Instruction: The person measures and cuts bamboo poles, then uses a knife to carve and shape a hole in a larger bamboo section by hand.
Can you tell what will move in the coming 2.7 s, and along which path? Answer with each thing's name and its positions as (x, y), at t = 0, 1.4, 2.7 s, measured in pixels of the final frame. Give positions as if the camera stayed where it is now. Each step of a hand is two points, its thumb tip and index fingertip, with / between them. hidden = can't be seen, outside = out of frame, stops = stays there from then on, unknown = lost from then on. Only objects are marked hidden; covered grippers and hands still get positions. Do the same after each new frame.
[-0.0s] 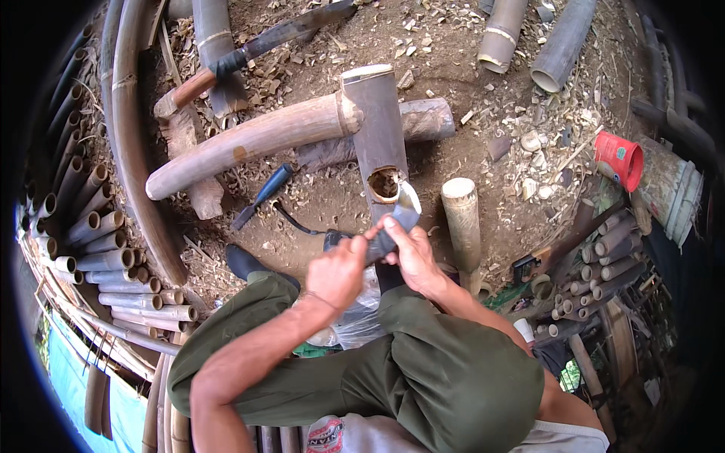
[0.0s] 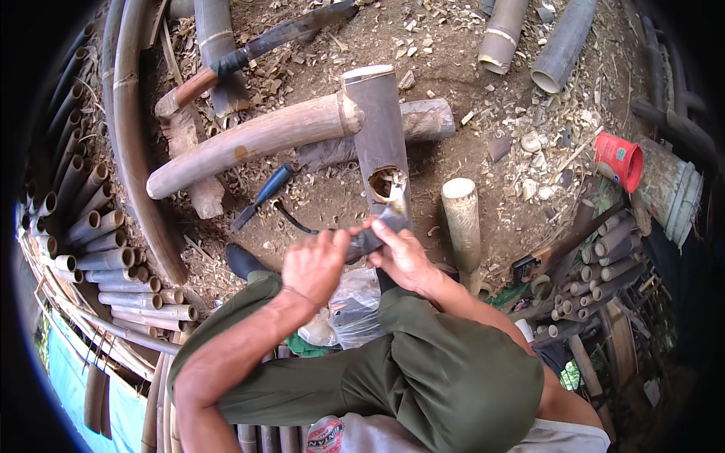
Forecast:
carving knife with dark handle: (365, 240) (347, 135) (449, 170)
left hand: (343, 261)/(343, 245) (384, 165)/(371, 164) (388, 176)/(408, 184)
right hand: (379, 221)/(366, 226) (408, 176)/(392, 171) (415, 198)/(414, 188)

